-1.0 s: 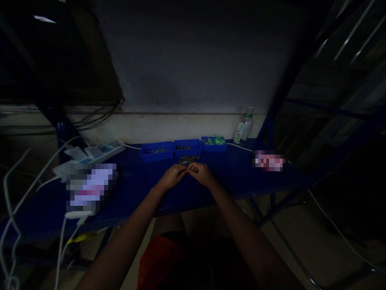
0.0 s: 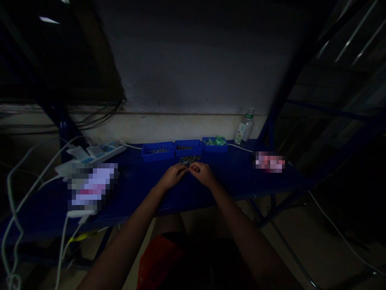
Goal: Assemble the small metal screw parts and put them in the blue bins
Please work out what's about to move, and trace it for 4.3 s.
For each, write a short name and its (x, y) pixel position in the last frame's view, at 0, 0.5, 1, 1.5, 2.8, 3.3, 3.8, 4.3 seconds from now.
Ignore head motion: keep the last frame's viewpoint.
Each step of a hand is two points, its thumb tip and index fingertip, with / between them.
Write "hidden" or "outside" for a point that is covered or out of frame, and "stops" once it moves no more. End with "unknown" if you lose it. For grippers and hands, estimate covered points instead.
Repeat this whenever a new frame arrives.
left hand: (188, 170)/(189, 171) (188, 171)/(189, 171) (161, 148)/(158, 146) (184, 168)/(184, 164) (188, 170)/(189, 170) (188, 172)/(190, 169) (187, 171)/(187, 166) (187, 173)/(189, 169)
right hand: (190, 170)/(190, 169) (189, 173)/(190, 174) (194, 167)/(194, 163) (193, 168)/(191, 161) (191, 170)/(190, 170) stops

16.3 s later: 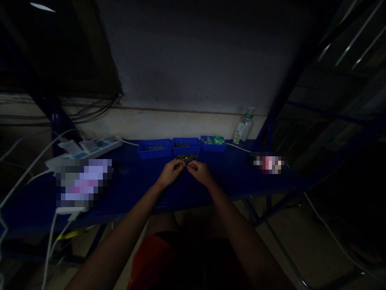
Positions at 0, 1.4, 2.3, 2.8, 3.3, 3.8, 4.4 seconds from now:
left hand: (185, 166)/(186, 167) (181, 161)/(180, 159) (182, 167)/(183, 167) stops
right hand: (188, 168)/(187, 168) (190, 166)/(190, 160) (188, 166)/(186, 166) (188, 166)/(187, 168) (188, 166)/(186, 168) (190, 165)/(188, 167) (186, 172)/(187, 171)

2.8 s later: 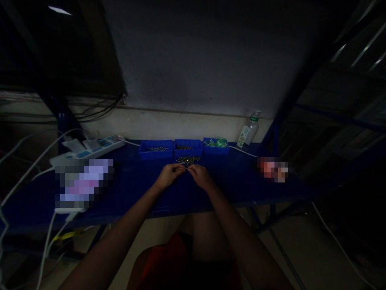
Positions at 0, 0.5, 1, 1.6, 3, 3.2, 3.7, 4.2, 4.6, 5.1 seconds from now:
left hand: (185, 170)/(186, 170) (186, 171)/(188, 171) (186, 170)/(187, 171) (184, 169)/(187, 169) (187, 171)/(188, 170) (185, 170)/(187, 170) (187, 170)/(188, 169) (185, 168)/(186, 168) (181, 166)/(182, 167) (179, 161)/(178, 159)

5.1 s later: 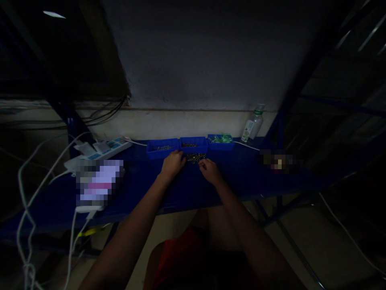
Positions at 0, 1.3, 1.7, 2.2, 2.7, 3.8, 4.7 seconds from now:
left hand: (185, 159)/(184, 157) (191, 163)/(192, 165) (192, 164)/(193, 164) (195, 166)/(195, 169) (194, 169)/(194, 169) (192, 167)/(194, 165) (196, 168)/(196, 167)

